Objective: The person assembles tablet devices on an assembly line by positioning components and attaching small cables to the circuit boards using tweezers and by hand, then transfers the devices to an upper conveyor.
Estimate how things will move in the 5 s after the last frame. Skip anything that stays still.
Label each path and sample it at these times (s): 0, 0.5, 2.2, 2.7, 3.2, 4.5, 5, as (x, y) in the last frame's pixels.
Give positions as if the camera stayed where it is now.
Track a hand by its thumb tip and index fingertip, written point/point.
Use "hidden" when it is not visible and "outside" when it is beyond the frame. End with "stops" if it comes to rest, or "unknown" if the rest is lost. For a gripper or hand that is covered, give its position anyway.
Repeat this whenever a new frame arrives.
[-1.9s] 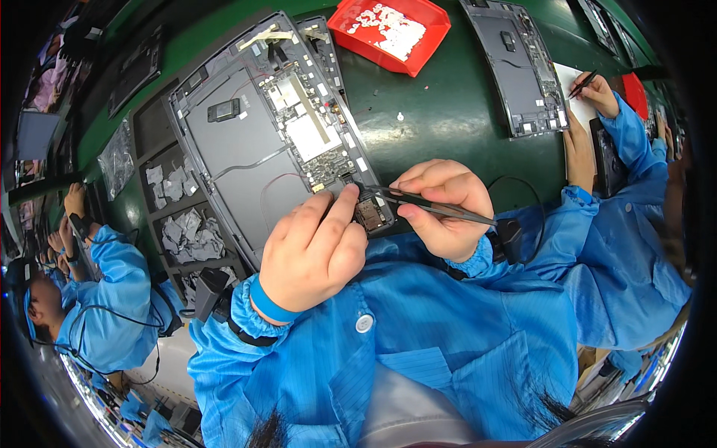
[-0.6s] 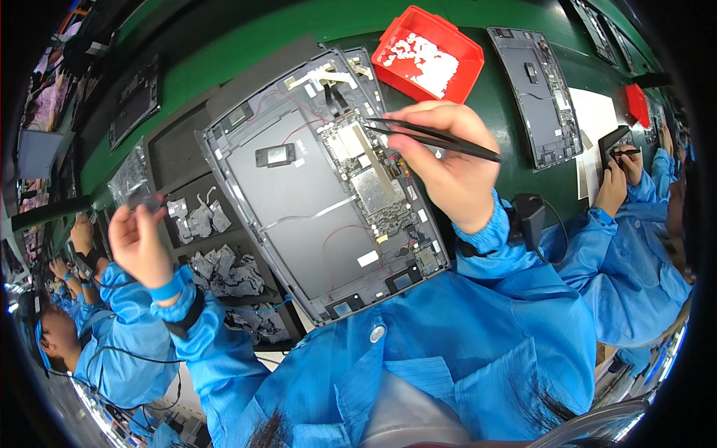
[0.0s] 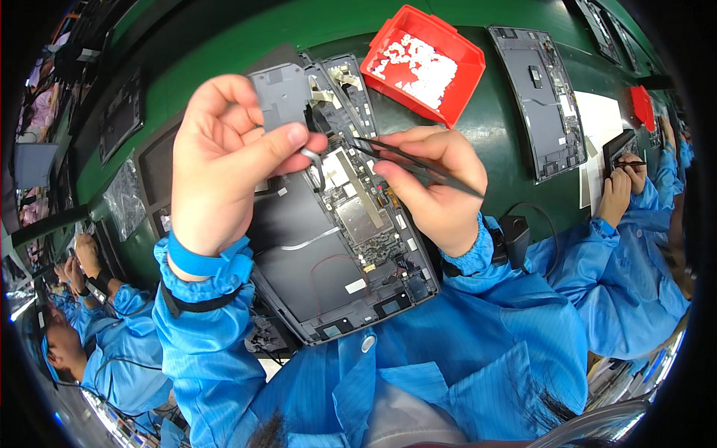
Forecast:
black tweezers: (420, 167) (432, 144) (427, 149) (435, 154) (432, 150) (409, 185) (400, 187)
small gray plate with ribbon cable: (280, 96) (279, 95) hidden (304, 99) hidden (287, 103) (292, 107)
left hand: (298, 131)/(292, 109) (306, 110)/(293, 83) unknown
right hand: (379, 166)/(400, 149) (409, 140)/(415, 136) (403, 147)/(412, 141) (395, 151)/(413, 146) (391, 145)/(410, 142) (363, 168)/(399, 172) (364, 172)/(399, 178)

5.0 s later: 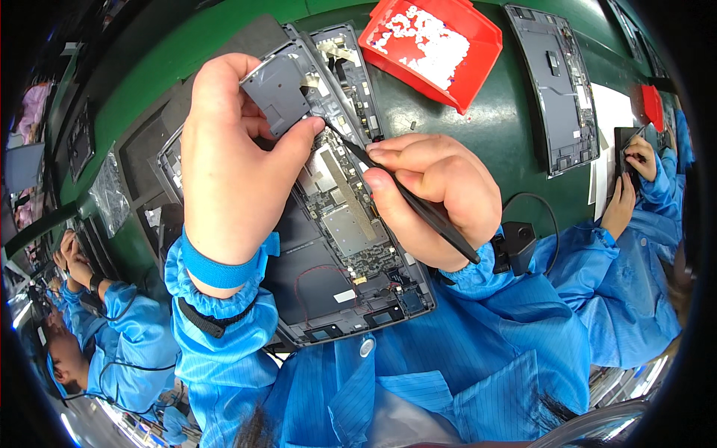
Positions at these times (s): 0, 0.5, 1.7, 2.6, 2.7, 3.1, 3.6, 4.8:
black tweezers: (408, 195) (416, 198) (428, 146) (436, 186) (437, 184) (436, 185) (434, 186) (433, 195)
small gray plate with ribbon cable: (276, 92) (273, 90) (242, 96) (261, 95) (262, 95) (270, 95) (271, 90) hidden
left hand: (292, 119)/(261, 72) (298, 113)/(264, 70) (281, 109)/(259, 68) unknown
right hand: (365, 173)/(407, 185) (362, 180)/(405, 183) (398, 142)/(415, 137) (380, 167)/(424, 168) (380, 166)/(425, 167) (376, 163)/(422, 169) (369, 162)/(419, 166) (371, 168)/(416, 175)

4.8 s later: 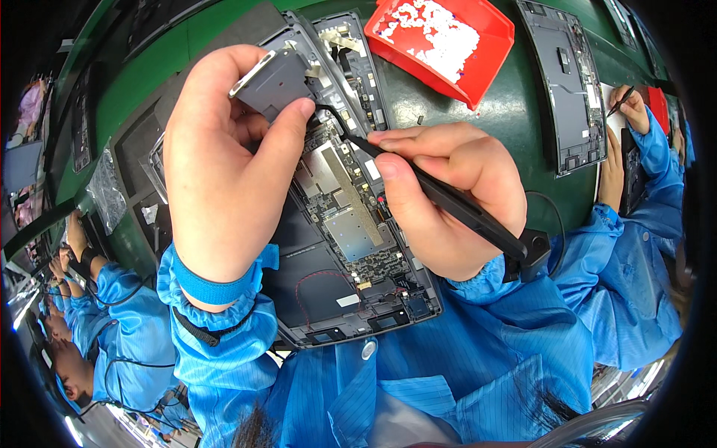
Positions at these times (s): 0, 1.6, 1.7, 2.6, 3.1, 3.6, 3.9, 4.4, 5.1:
black tweezers: (439, 194) (414, 218) (415, 219) (442, 145) (446, 176) (441, 190) (436, 204) (428, 205) (423, 204)
small gray plate with ribbon cable: hidden (280, 66) (278, 66) (225, 78) (267, 72) (268, 72) (265, 74) (267, 68) (276, 93)
right hand: (372, 163)/(421, 171) (357, 186)/(405, 196) (357, 187)/(404, 195) (404, 153)/(433, 133) (383, 158)/(437, 158) (373, 169)/(430, 168) (386, 173)/(431, 180) (364, 178)/(417, 186) (362, 177)/(408, 183)

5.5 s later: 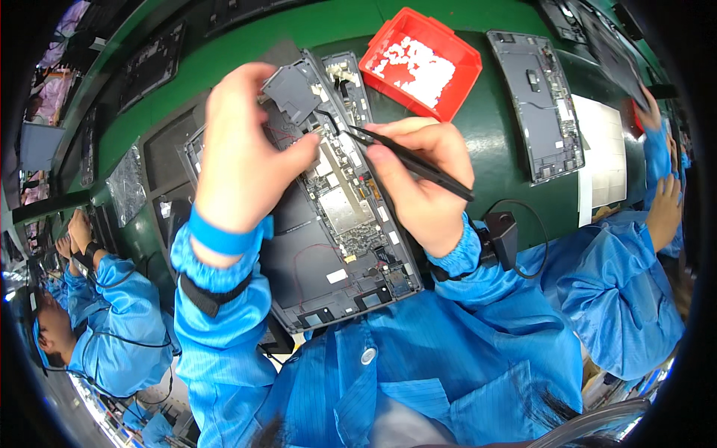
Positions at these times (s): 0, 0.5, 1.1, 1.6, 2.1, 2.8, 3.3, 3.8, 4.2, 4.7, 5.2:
black tweezers: (411, 161) (428, 241) (451, 74) outside hidden hidden hidden hidden hidden (449, 254) (401, 262)
open gray tablet assembly: (314, 202) (310, 208) outside outside (198, 25) (159, 70) (142, 96) stops
open gray tablet assembly: hidden (261, 1) (261, 1) (149, 71) (131, 69) (139, 85) (270, 161) (283, 189) (308, 299) hidden hidden
open gray tablet assembly: hidden outside outside outside outside outside (240, 4) outside (300, 177) stops
left hand: (301, 135)/(271, 71) (264, 246)/(228, 212) (194, 24)/(210, 26) (168, 69)/(177, 70) (132, 87)/(133, 78) (141, 154)/(148, 135) (265, 247)/(225, 209) (266, 219)/(224, 190) (239, 212)/(231, 191) (346, 215)/(353, 203) (360, 228)/(365, 205)
right hand: (369, 153)/(393, 141) (404, 252)/(412, 229) outside outside outside outside outside outside (355, 257)/(347, 245) (400, 253)/(397, 248) (385, 231)/(383, 225)

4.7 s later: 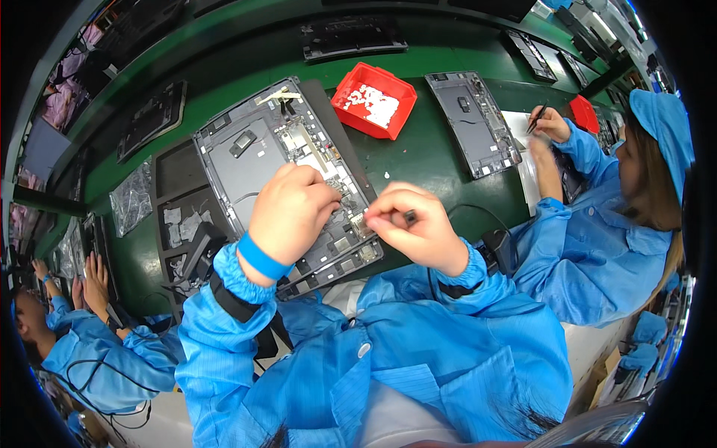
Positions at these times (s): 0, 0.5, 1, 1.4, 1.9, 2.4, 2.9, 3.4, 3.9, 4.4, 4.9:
black tweezers: (410, 216) (374, 235) (416, 88) (427, 175) (396, 212) (394, 218) (394, 218) (394, 220) (399, 219) (392, 233) (417, 219)
left hand: (327, 206)/(332, 194) (339, 212)/(342, 195) (334, 208)/(338, 192) (323, 219)/(329, 208) (324, 224)/(328, 212) (343, 250)/(344, 226) (343, 273)/(344, 225) (342, 271)/(343, 220) (344, 259)/(345, 212) stops
right hand: (373, 222)/(370, 216) (358, 214)/(357, 204) (406, 89)/(403, 83) (403, 186)/(414, 166) (366, 226)/(384, 210) (366, 224)/(382, 212) (366, 224)/(383, 214) (367, 226)/(388, 217) (370, 227)/(387, 214) (366, 234)/(380, 219) (386, 226)/(405, 208)

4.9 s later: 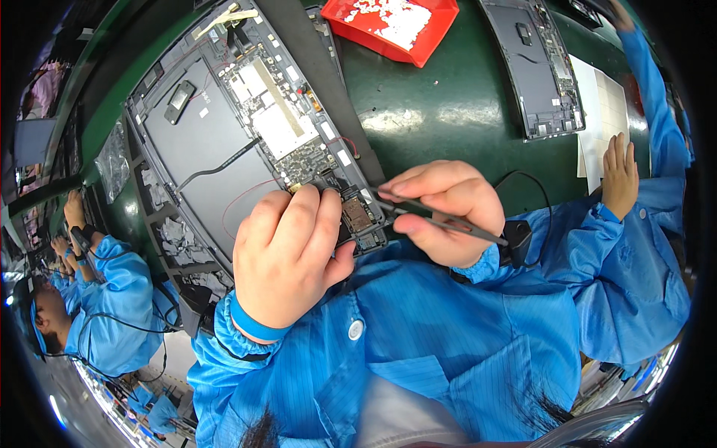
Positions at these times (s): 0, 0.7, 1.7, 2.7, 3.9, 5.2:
black tweezers: (439, 217) (399, 227) (418, 222) (350, 201) (470, 280) (489, 244)
small gray plate with ribbon cable: hidden hidden hidden (160, 203) (299, 246) (421, 213)
left hand: (333, 245)/(333, 189) (333, 245)/(332, 195) (176, 191)/(174, 178) (145, 220)/(129, 202) (275, 248)/(246, 224) (309, 243)/(329, 200)
right hand: (389, 221)/(422, 197) (359, 227)/(390, 214) (382, 227)/(415, 213) (364, 232)/(412, 245) (412, 249)/(408, 213) (414, 223)/(436, 213)

